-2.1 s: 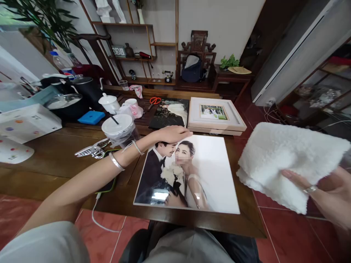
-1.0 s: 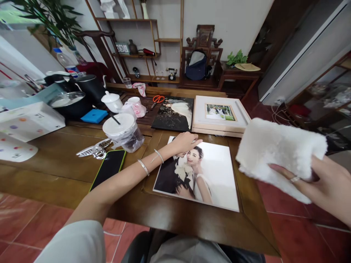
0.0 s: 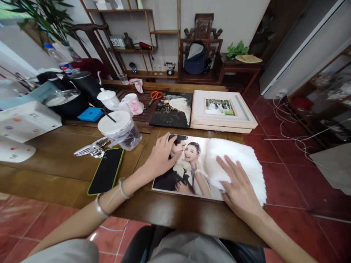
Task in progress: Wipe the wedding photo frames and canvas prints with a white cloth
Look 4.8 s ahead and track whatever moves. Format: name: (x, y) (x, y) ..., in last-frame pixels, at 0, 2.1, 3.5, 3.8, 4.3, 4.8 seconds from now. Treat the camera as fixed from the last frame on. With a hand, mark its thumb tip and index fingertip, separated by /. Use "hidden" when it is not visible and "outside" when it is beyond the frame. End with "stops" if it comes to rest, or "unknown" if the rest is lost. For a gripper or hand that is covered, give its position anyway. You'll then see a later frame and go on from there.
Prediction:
white fluffy cloth: (233, 168) (243, 138) (216, 153) (215, 143) (219, 192) (213, 147)
left hand: (182, 151)/(179, 137) (177, 152)/(180, 140) stops
right hand: (227, 186)/(223, 191) (241, 156)/(237, 161) (222, 172)/(212, 171) (218, 158)/(209, 156) (225, 230)/(215, 231) (214, 165)/(205, 163)

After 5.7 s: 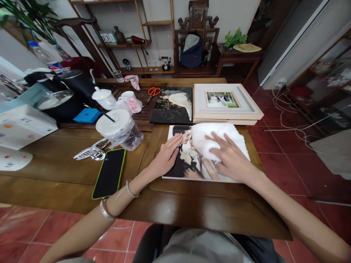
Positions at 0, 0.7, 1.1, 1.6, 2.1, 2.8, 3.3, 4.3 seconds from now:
white fluffy cloth: (218, 143) (215, 172) (214, 136) (214, 187) (217, 140) (222, 162) (203, 159) (184, 130)
left hand: (179, 148)/(185, 137) (179, 148)/(185, 138) (179, 148)/(186, 137) (179, 148)/(186, 137) (179, 148)/(185, 137) (178, 148)/(186, 138) (177, 144)/(182, 133) (183, 150)/(189, 146)
right hand: (219, 161)/(209, 158) (227, 207)/(209, 201) (211, 152)/(200, 148) (220, 228)/(206, 225) (209, 157)/(202, 153) (225, 188)/(212, 185) (189, 188)/(183, 181) (183, 137)/(181, 140)

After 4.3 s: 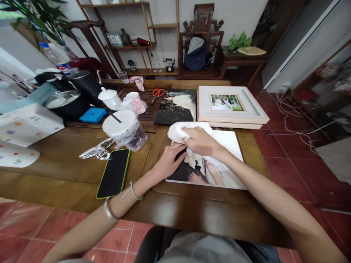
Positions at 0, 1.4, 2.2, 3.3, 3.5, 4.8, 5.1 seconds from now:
white fluffy cloth: (189, 132) (236, 175) (227, 149) (224, 154) (216, 183) (221, 189) (227, 147)
left hand: (188, 153)/(194, 148) (184, 151)/(190, 139) stops
right hand: (188, 139)/(186, 142) (237, 206)/(227, 207) (225, 170)/(216, 168) (218, 177)/(210, 173) (223, 219)/(207, 216) (237, 227)/(217, 226) (228, 166)/(218, 165)

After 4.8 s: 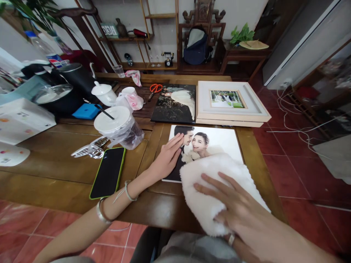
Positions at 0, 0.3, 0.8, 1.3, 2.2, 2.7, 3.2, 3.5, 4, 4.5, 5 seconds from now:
white fluffy cloth: (219, 190) (227, 146) (213, 169) (236, 157) (219, 175) (224, 138) (215, 188) (226, 158) (206, 170) (230, 159) (184, 128)
right hand: (236, 231)/(215, 228) (227, 165)/(217, 164) (196, 197)/(196, 197) (238, 181)/(229, 182) (224, 213)/(209, 212) (223, 155)/(215, 157) (211, 228)/(202, 225) (232, 182)/(221, 184) (194, 204)/(187, 198) (232, 181)/(227, 181) (193, 138)/(187, 139)

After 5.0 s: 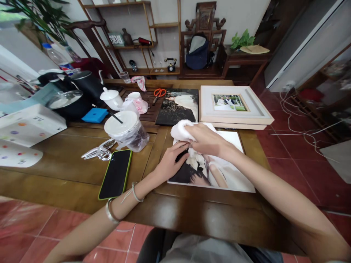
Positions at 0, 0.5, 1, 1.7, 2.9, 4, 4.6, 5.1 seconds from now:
white fluffy cloth: (189, 131) (254, 150) (230, 147) (232, 172) (228, 161) (225, 159) (222, 157) (224, 176)
right hand: (197, 141)/(192, 142) (259, 152)/(257, 157) (225, 161)/(224, 166) (235, 199)/(225, 199) (231, 185)/(221, 186) (228, 183)/(218, 182) (225, 181)/(211, 180) (229, 211)/(227, 214)

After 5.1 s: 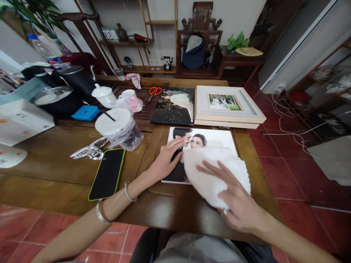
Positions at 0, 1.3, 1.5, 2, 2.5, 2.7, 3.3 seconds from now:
white fluffy cloth: (217, 174) (228, 154) (220, 148) (206, 188) (221, 149) (193, 137) hidden
left hand: (183, 153)/(188, 142) (182, 152)/(188, 141) (182, 150)/(187, 140) (180, 148)/(185, 138) (188, 159)/(192, 151) (189, 163)/(191, 152) (189, 162)/(191, 150)
right hand: (221, 207)/(219, 211) (227, 171)/(221, 172) (207, 167)/(201, 163) (215, 229)/(203, 230) (220, 147)/(217, 154) (193, 143)/(191, 147) unknown

